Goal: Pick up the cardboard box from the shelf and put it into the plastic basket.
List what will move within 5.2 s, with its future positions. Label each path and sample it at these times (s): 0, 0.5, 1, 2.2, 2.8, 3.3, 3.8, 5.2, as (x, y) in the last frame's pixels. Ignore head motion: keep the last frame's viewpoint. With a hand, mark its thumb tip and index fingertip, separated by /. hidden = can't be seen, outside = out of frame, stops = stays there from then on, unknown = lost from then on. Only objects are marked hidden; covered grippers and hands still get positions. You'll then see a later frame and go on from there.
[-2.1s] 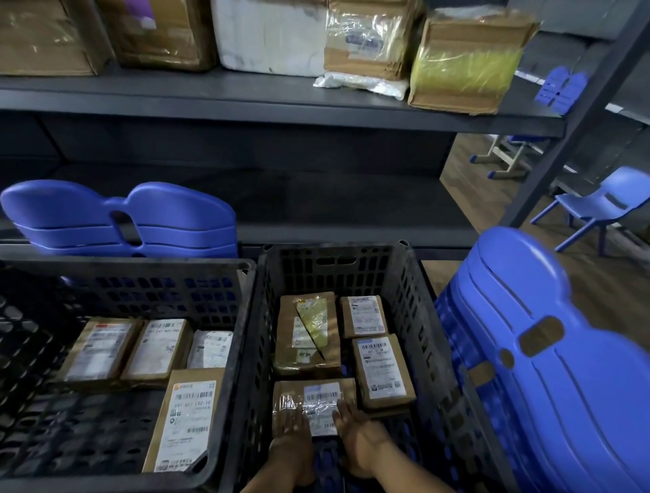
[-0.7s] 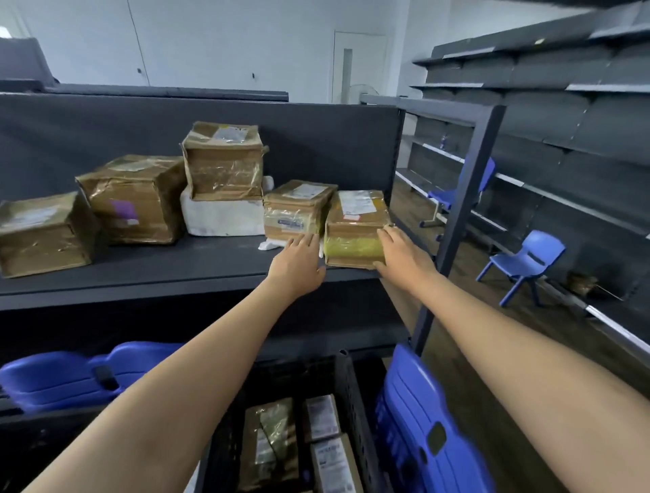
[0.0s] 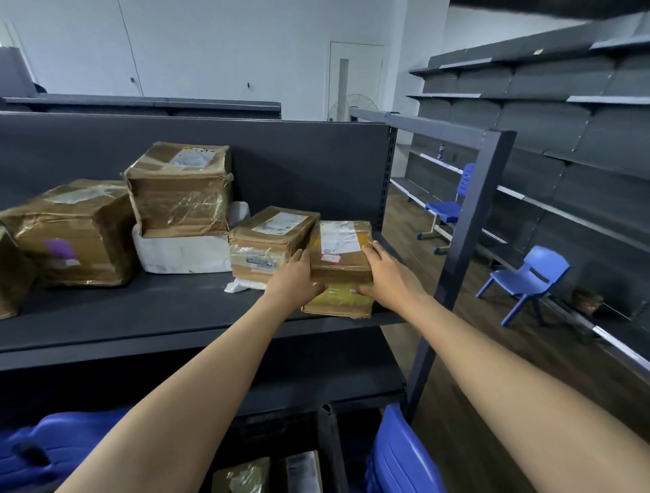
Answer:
cardboard box with yellow tape: (339, 266) (340, 264) (347, 254) (245, 312) (188, 346) (242, 398) (262, 474) (256, 469)
left hand: (326, 285)/(307, 248) (332, 279)/(311, 249) (328, 256)/(324, 267) (158, 380)/(177, 379) outside/(8, 462) (134, 482)/(130, 468) outside outside/(196, 491)
right hand: (351, 289)/(365, 241) (349, 289)/(365, 244) (362, 301)/(383, 247) (234, 374)/(236, 355) (105, 457)/(105, 449) (204, 467)/(197, 475) outside outside/(254, 488)

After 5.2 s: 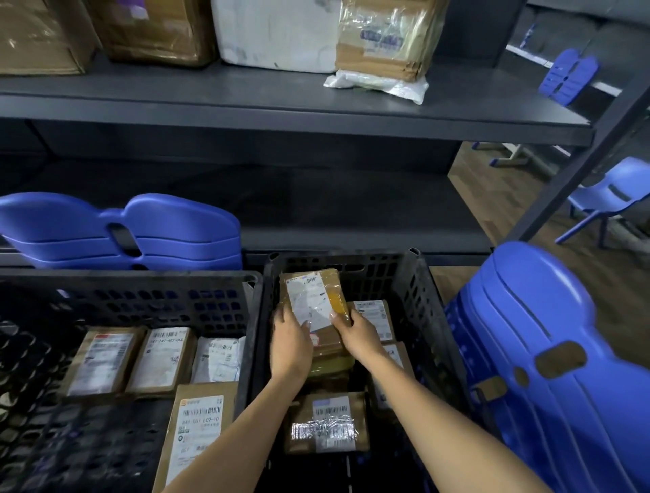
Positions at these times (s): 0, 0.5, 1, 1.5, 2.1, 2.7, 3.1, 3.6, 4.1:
left hand: (303, 321)/(286, 299) (314, 377)/(311, 325) (293, 325)/(280, 282) (204, 126)/(176, 70) outside outside outside outside outside
right hand: (330, 311)/(337, 310) (331, 359)/(331, 320) (322, 314)/(323, 270) (289, 125)/(300, 70) outside outside outside outside outside

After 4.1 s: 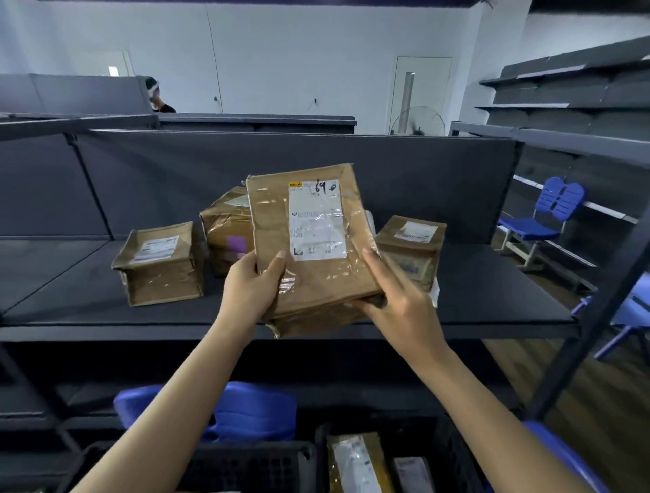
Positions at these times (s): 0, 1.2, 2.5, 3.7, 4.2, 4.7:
cardboard box with label marked 69: (312, 247) (205, 360) outside outside outside outside
left hand: (283, 249)/(287, 259) (63, 420)/(71, 415) outside outside outside outside
right hand: (351, 305)/(370, 248) (200, 432)/(206, 404) outside unknown

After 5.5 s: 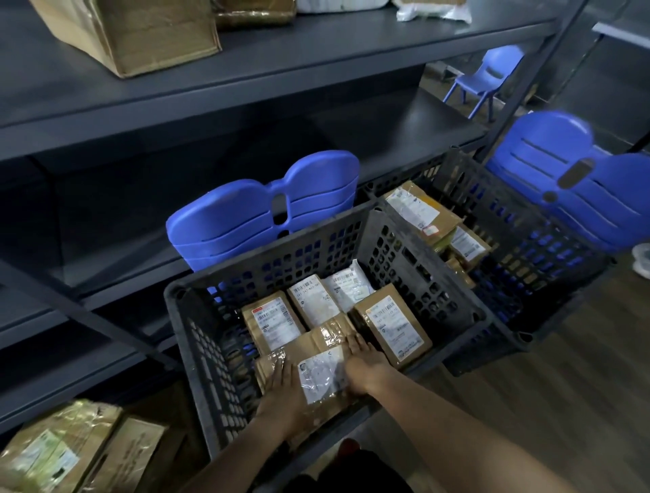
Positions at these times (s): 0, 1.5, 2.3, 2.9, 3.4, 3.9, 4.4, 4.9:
cardboard box with label marked 69: (315, 378) (331, 363) stops
small plain cardboard box with white label: (132, 34) (132, 34) (132, 34) (123, 17) (123, 14) outside (257, 18) (320, 94)
left hand: (311, 401)/(289, 356) (249, 190)/(212, 125) outside outside outside outside (245, 15)/(274, 18) (325, 100)/(293, 91)
right hand: (345, 376)/(345, 335) (313, 190)/(313, 136) outside outside outside (243, 6)/outside (369, 16)/outside (394, 84)/(377, 80)

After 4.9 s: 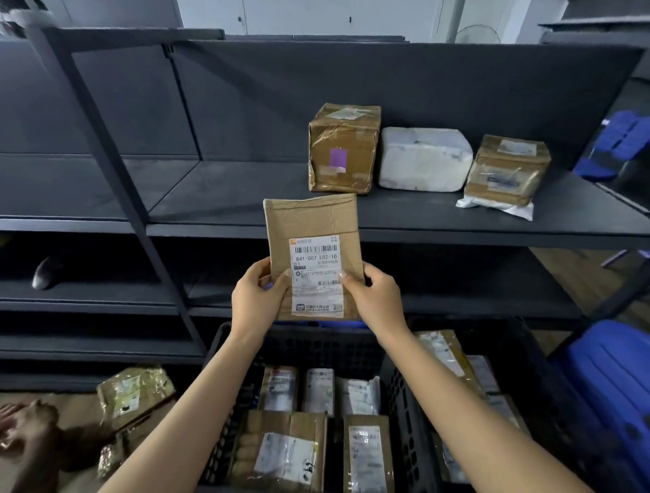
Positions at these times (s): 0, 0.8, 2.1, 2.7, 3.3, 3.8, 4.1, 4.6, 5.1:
small plain cardboard box with white label: (315, 258) (280, 323) (254, 383) (249, 382) (253, 375) stops
left hand: (289, 269)/(283, 258) (243, 328)/(239, 315) (228, 389)/(226, 379) (242, 414)/(238, 388) (257, 349)/(251, 327) (298, 205)/(286, 194) (314, 172)/(301, 167) (321, 113)/(306, 123) (332, 116)/(325, 133)
right hand: (342, 271)/(340, 264) (297, 332)/(298, 321) (266, 384)/(271, 380) (250, 412)/(253, 383) (267, 353)/(271, 325) (349, 211)/(364, 196) (359, 166)/(375, 148) (366, 114)/(382, 112) (363, 118)/(370, 139)

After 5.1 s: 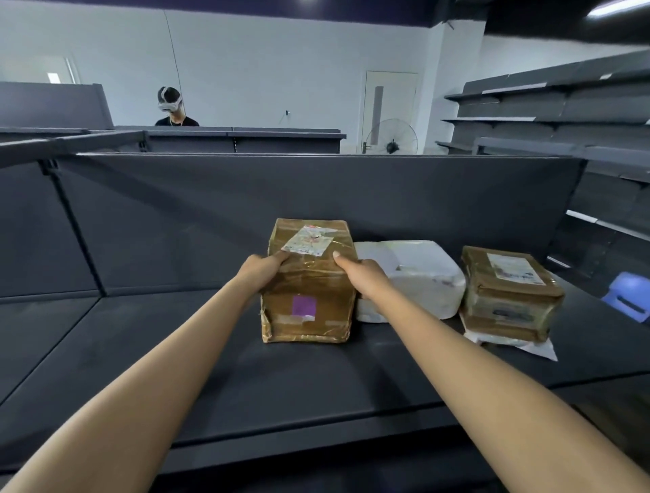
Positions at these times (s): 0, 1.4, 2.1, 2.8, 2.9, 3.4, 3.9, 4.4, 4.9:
cardboard box with purple sticker: (309, 280) (295, 390) (292, 456) outside outside outside outside outside outside
left hand: (290, 248)/(281, 266) (222, 469)/(237, 467) outside outside outside outside outside outside outside
right hand: (332, 250)/(341, 268) (352, 483)/(341, 469) outside outside outside outside outside outside outside

